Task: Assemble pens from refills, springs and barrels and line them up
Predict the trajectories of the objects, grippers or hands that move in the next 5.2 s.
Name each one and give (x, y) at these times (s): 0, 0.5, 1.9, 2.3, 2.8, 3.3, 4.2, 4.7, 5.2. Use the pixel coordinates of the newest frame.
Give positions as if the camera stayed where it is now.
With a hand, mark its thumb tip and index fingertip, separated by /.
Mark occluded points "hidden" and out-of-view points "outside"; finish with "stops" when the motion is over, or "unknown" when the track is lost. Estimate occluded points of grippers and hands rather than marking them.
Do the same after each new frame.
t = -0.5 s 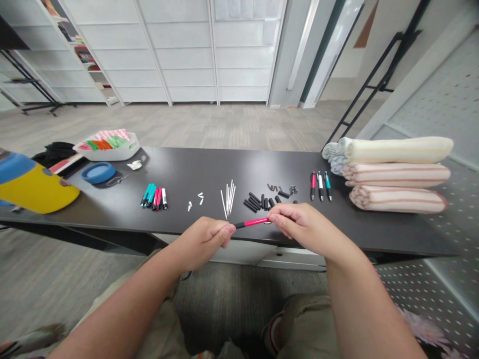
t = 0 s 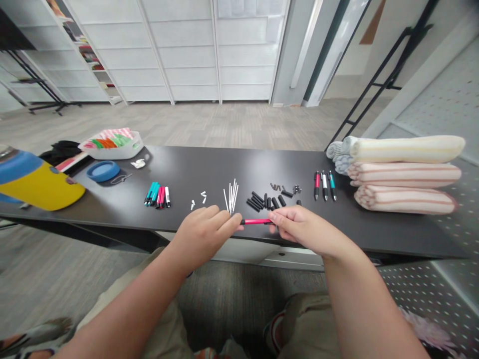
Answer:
pink pen barrel: (257, 221) (255, 216) (253, 219) (253, 219) (257, 219) (260, 220) (258, 216) (266, 213) (268, 214)
white pen refill: hidden hidden hidden hidden hidden (247, 220) (243, 218) stops
left hand: (237, 230)/(236, 222) (237, 221)/(234, 225) (236, 223)/(234, 221) (236, 222)/(234, 220) (237, 224)/(235, 221) (236, 223)/(234, 220) (227, 224)/(239, 218) (225, 217)/(226, 217) (229, 218)/(229, 220)
right hand: (267, 214)/(271, 234) (266, 217)/(264, 217) (261, 215)/(267, 229) (260, 216)/(265, 232) (258, 221)/(255, 225) (259, 223)/(256, 225) (259, 219)/(256, 220) (266, 217)/(264, 218) (273, 216)/(265, 216)

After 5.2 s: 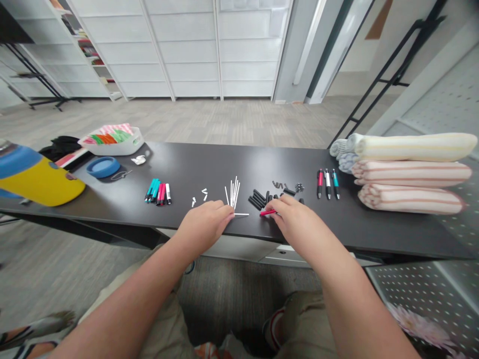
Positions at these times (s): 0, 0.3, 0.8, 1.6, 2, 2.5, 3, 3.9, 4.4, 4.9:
pink pen barrel: (269, 212) (267, 213) (270, 211) (276, 208) (266, 210) (266, 210) (265, 208) (289, 194) (298, 196) (289, 199)
left hand: (231, 216)/(230, 218) (231, 217)/(231, 218) (232, 216)/(232, 218) (232, 216)/(232, 218) (232, 216)/(232, 219) (232, 216)/(231, 219) (232, 217)/(233, 218) (236, 219)/(237, 212) (236, 219)/(238, 214) (243, 215)/(246, 209)
right hand: (275, 214)/(266, 214) (281, 213)/(266, 213) (267, 218)/(264, 222) (275, 213)/(272, 210) (269, 205)/(267, 210) (268, 204)/(267, 209) (267, 203)/(266, 209) (287, 188)/(289, 196) (293, 190)/(299, 191) (296, 185)/(294, 194)

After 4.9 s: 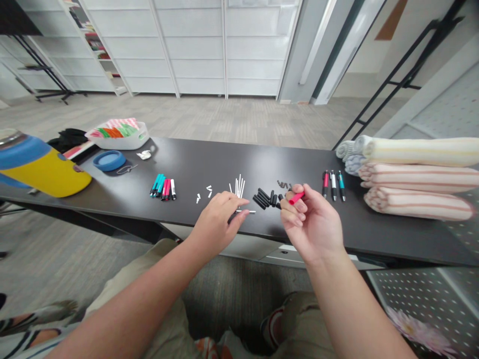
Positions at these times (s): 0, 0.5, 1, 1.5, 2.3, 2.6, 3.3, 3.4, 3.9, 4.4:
pink pen barrel: (296, 198) (259, 216) (256, 214) (245, 221) (239, 222) (239, 219) (243, 201) (240, 201) (219, 197) (229, 211)
black pen grip section: (235, 211) (214, 211) stops
left hand: (248, 213)/(251, 207) (240, 201)/(264, 202) (237, 201)/(257, 204) (235, 198)/(260, 203) (232, 199)/(255, 203) (232, 200)/(253, 204) (250, 205)/(253, 201) (239, 196)/(244, 195) (226, 202)/(224, 204) (232, 215)/(231, 213)
right hand: (304, 185)/(301, 193) (261, 217)/(255, 218) (255, 217)/(250, 215) (251, 225)/(246, 227) (246, 229)/(244, 220) (252, 236)/(250, 229) (253, 206)/(251, 208) (253, 206)/(250, 207) (246, 214)/(243, 213) (248, 212)/(247, 215)

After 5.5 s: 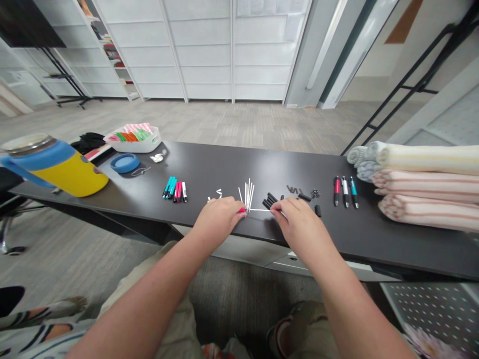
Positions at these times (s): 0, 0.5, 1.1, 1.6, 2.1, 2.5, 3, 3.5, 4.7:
pink pen barrel: (241, 210) (235, 206) (248, 215) (224, 213) (235, 211) (239, 216) (244, 222) (244, 224) (254, 205)
white pen refill: (266, 210) (276, 193) (284, 210) (289, 211) (275, 214) (273, 222) (266, 236) (268, 236) (288, 201)
left hand: (244, 213)/(242, 212) (240, 211)/(239, 208) (254, 217)/(262, 221) (232, 223)/(232, 217) (243, 213)/(243, 215) (248, 217)/(251, 224) (246, 223)/(251, 230) (245, 224)/(251, 231) (254, 208)/(253, 207)
right hand: (274, 211)/(274, 214) (288, 205)/(281, 199) (278, 214)/(278, 214) (275, 213)/(276, 212) (269, 213)/(263, 216) (269, 228)/(268, 223) (259, 236)/(252, 233) (258, 234)/(250, 233) (289, 199)/(286, 200)

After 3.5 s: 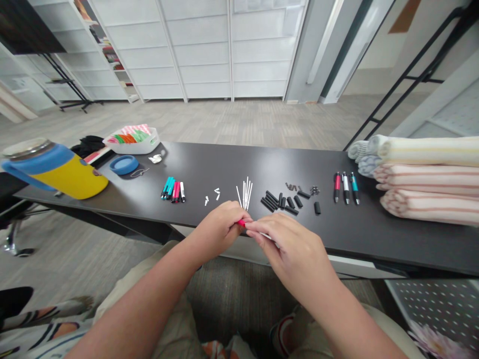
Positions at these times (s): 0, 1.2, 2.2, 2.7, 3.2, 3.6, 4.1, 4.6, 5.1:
pink pen barrel: (241, 223) (252, 204) (266, 202) (265, 205) (248, 191) (236, 189) (238, 190) (241, 193) (245, 198)
white pen refill: (263, 235) (286, 199) (299, 203) (294, 207) (298, 207) (276, 218) (279, 216) (273, 215) (276, 219)
left hand: (242, 223)/(248, 230) (252, 207)/(250, 206) (272, 205)/(266, 210) (273, 206)/(268, 211) (237, 171)/(245, 182) (229, 176)/(239, 177) (231, 174)/(239, 178) (234, 179)/(244, 182) (239, 178)/(249, 183)
right hand: (253, 234)/(246, 232) (286, 197)/(284, 198) (298, 201)/(288, 203) (289, 207)/(282, 208) (292, 204)/(286, 211) (270, 216)/(268, 222) (273, 217)/(267, 220) (274, 222)/(262, 213) (269, 221)/(258, 212)

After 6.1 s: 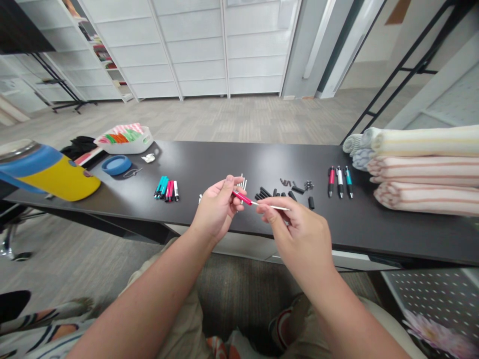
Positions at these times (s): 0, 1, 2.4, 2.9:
pink pen barrel: (242, 198) (243, 199) (228, 191) (243, 194)
white pen refill: (269, 206) (265, 212) (271, 218) (290, 193)
left hand: (236, 174)/(243, 181) (236, 178)/(240, 180) (222, 176)/(231, 177) (246, 189)/(239, 174)
right hand: (263, 208)/(259, 206) (257, 212)/(251, 208) (268, 223)/(265, 218) (289, 197)/(288, 197)

